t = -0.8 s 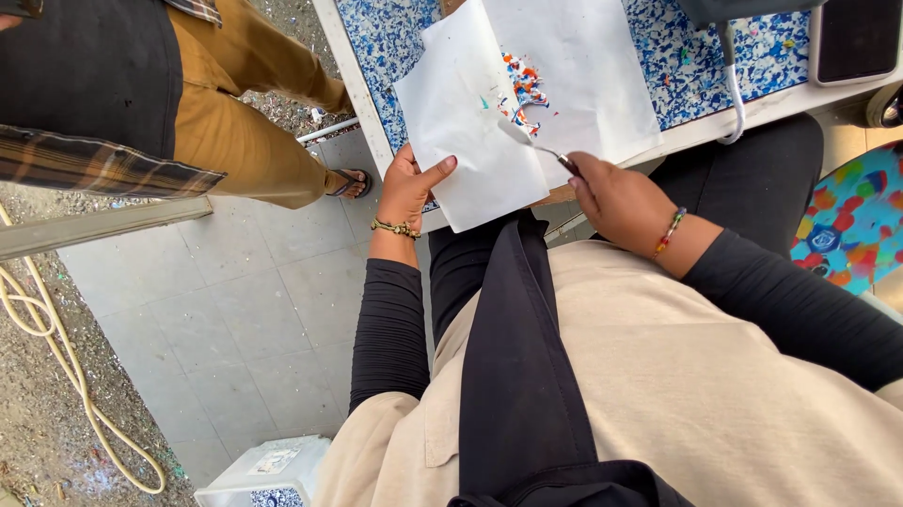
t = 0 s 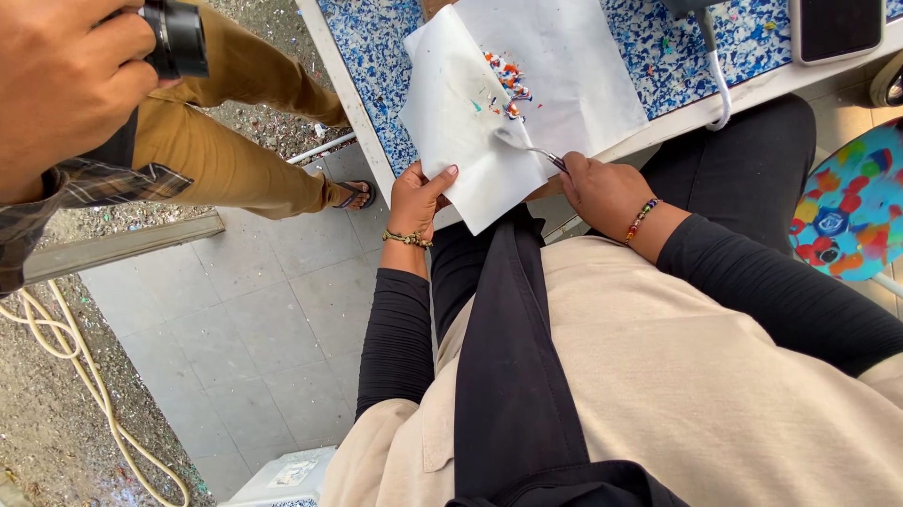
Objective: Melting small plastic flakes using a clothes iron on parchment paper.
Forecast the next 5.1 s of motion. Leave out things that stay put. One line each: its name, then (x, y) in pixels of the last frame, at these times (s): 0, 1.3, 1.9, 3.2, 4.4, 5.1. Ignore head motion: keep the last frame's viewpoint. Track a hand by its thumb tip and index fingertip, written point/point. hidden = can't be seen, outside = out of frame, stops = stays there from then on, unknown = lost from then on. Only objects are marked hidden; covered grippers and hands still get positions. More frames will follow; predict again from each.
metal palette knife: (533, 149) (536, 127) (545, 147) (532, 113) (529, 125) (530, 127)
top parchment paper sheet: (463, 124) (458, 124) (444, 115) stops
left hand: (453, 169)/(449, 160) (454, 170)/(451, 161) (477, 186)/(433, 165) (529, 212)/(535, 166) stops
right hand: (561, 176)/(576, 171) (561, 158)/(575, 162) (575, 185)/(567, 135) (565, 164)/(552, 118) (562, 173)/(546, 128) (566, 177)/(545, 129)

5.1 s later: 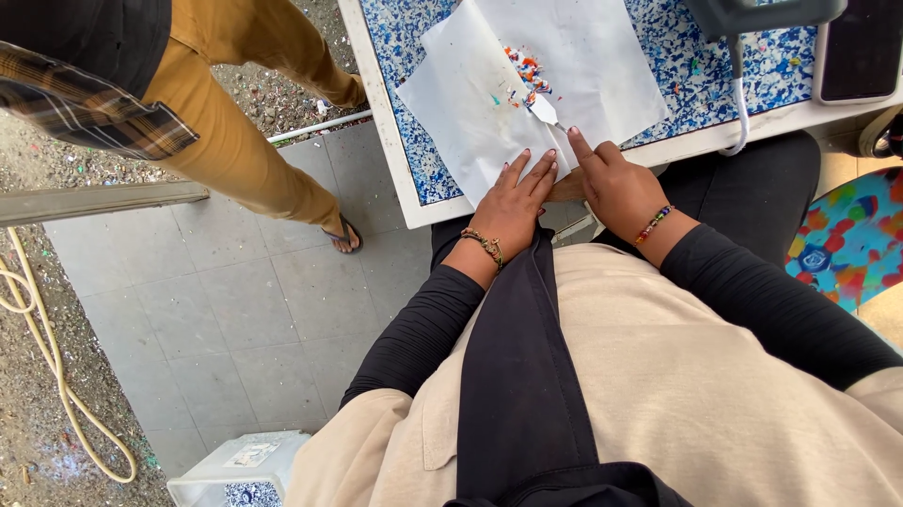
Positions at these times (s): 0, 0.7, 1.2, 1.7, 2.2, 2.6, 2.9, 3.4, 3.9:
metal palette knife: (557, 124) (566, 108) (557, 121) (550, 100) (562, 99) (550, 123) (555, 116) (552, 113) (546, 124)
right hand: (585, 178)/(573, 128) (602, 139)/(586, 118) (592, 164)/(573, 126) (582, 132)/(570, 105) (598, 136)/(587, 108) (580, 159)/(571, 121) (586, 151)/(577, 118) (581, 152)/(573, 114) (585, 173)/(571, 128)

